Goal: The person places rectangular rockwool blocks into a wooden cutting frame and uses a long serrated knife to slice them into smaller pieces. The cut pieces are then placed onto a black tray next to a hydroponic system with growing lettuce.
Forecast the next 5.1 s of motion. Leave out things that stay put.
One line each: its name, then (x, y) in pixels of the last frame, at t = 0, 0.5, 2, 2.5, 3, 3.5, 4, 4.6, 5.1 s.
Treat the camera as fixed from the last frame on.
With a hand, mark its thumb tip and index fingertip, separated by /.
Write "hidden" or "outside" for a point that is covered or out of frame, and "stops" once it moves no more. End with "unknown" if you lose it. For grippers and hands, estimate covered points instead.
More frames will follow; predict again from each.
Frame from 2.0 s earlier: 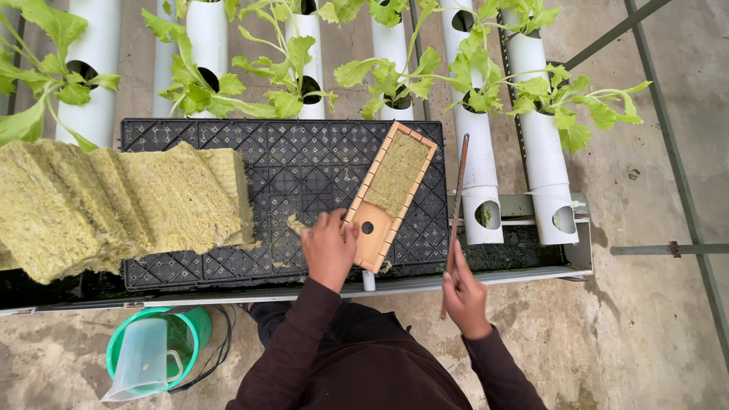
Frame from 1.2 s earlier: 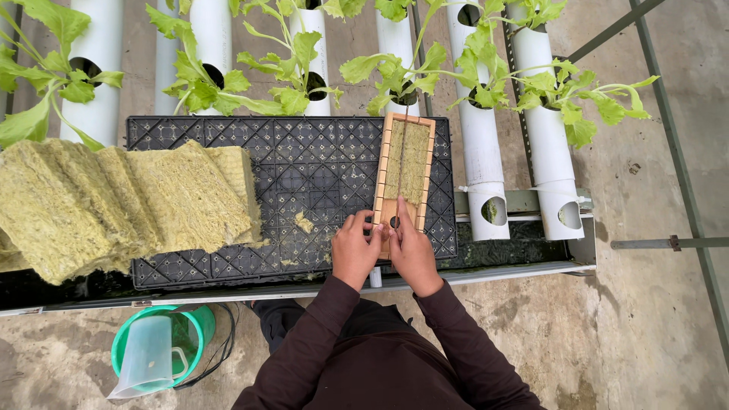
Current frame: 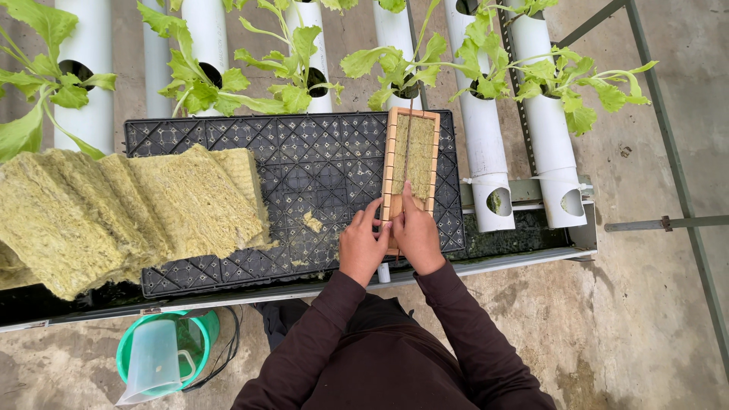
wooden cutting frame: (410, 180) (410, 180) (413, 184) (413, 183) (414, 182) (413, 182) (413, 182) (395, 184) (371, 183)
orange serrated saw blade: (407, 171) (408, 168) (430, 148) (424, 185) (422, 187) (421, 179) (423, 167) (466, 186) (470, 227)
rectangular rockwool block: (413, 156) (412, 156) (417, 157) (418, 158) (419, 156) (418, 156) (418, 155) (409, 160) (395, 167)
left hand: (389, 226)/(382, 202) (390, 227)/(383, 203) (389, 226)/(383, 208) (389, 224)/(383, 209) (390, 225)/(384, 209) (389, 224)/(384, 209) (388, 224)/(384, 209) (356, 212)/(353, 196) (404, 197)/(358, 187)
right hand: (402, 216)/(406, 184) (404, 214)/(409, 180) (429, 181)/(427, 148) (419, 223)/(420, 190) (418, 221)/(425, 190) (415, 217)/(420, 188) (418, 201)/(423, 171) (466, 215)/(471, 186) (471, 254)/(476, 226)

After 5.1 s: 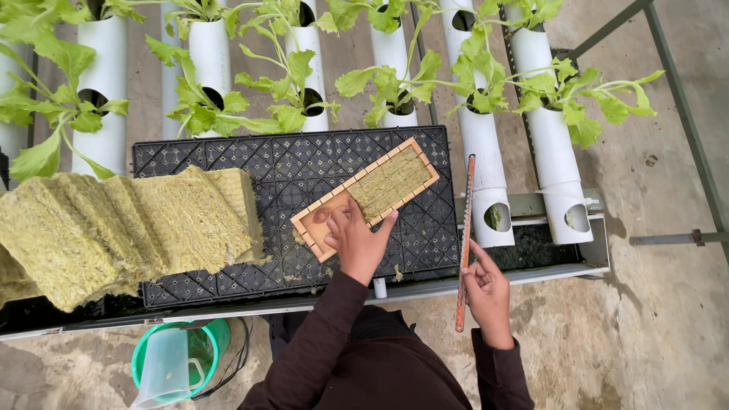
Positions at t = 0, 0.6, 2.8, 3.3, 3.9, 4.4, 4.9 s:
orange serrated saw blade: (466, 243) (462, 234) hidden (403, 274) (486, 198) (573, 175) (611, 194)
rectangular rockwool block: (388, 183) (394, 180) outside outside outside hidden hidden
rectangular rockwool block: (197, 220) (197, 220) (197, 220) (197, 220) (197, 220) (205, 208) (395, 182)
left hand: (396, 214)/(353, 203) (383, 188)/(356, 186) outside outside (233, 244)/(267, 202) (237, 250)/(225, 182) (410, 215)/(387, 159)

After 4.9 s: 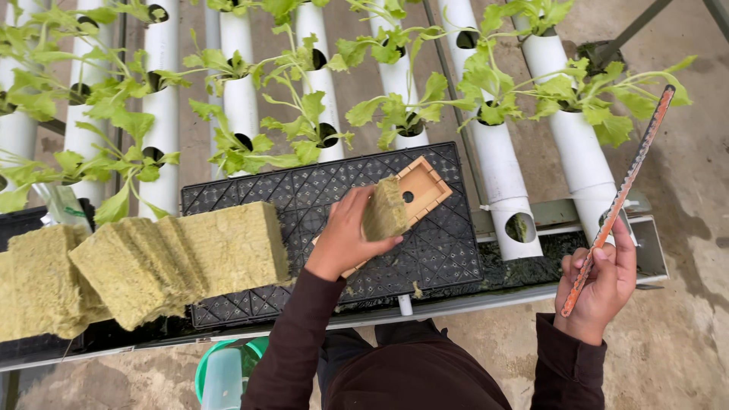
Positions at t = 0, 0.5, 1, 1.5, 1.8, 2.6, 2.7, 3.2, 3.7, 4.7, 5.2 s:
orange serrated saw blade: (617, 202) (634, 241) (607, 233) (611, 242) (603, 239) (587, 228) (583, 227) (533, 210) (516, 212) (434, 210) (449, 237)
rectangular rockwool block: (385, 210) (389, 204) (379, 216) (382, 214) (379, 212) (384, 216) (381, 218) (396, 210) (405, 203) stops
left hand: (401, 240)/(378, 188) (405, 230)/(361, 190) (371, 231)/(351, 216) (377, 228)/(344, 208) (420, 237)/(387, 183) (394, 240)/(360, 215) (388, 256)/(342, 237) (377, 263)/(366, 234) (373, 266)/(375, 224) (379, 254)/(360, 198) (379, 254)/(360, 198)
right hand: (596, 250)/(615, 221) (612, 281)/(632, 256) (590, 272)/(606, 245) (595, 280)/(611, 253) (589, 278)/(603, 252) (575, 265)/(586, 243) (570, 263)/(584, 238) (525, 246)/(537, 221) (510, 252)/(521, 224) (457, 246)/(443, 218) (467, 270)/(451, 239)

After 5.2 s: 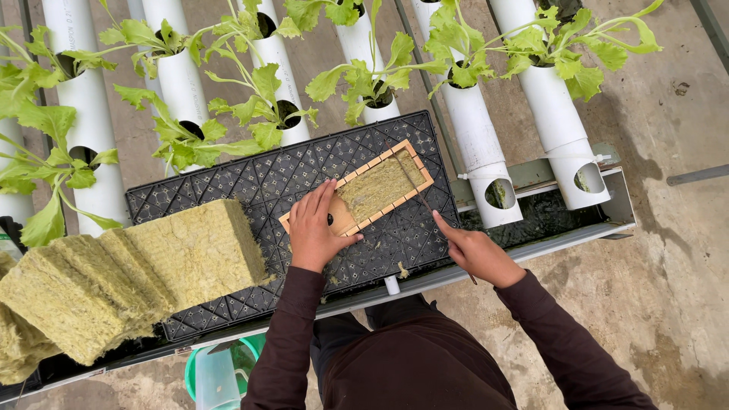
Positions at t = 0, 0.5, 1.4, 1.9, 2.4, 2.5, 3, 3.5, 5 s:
orange serrated saw blade: (432, 213) (465, 264) (401, 188) (409, 201) (448, 263) (460, 281) (390, 195) (390, 194) (438, 250)
right hand: (453, 245)/(435, 215) (489, 302)/(471, 266) (425, 225)/(405, 192) (434, 241)/(412, 207) (471, 305)/(453, 270) (483, 320)/(461, 289) (408, 229)/(388, 201) (408, 230)/(396, 202) (453, 291)/(445, 269)

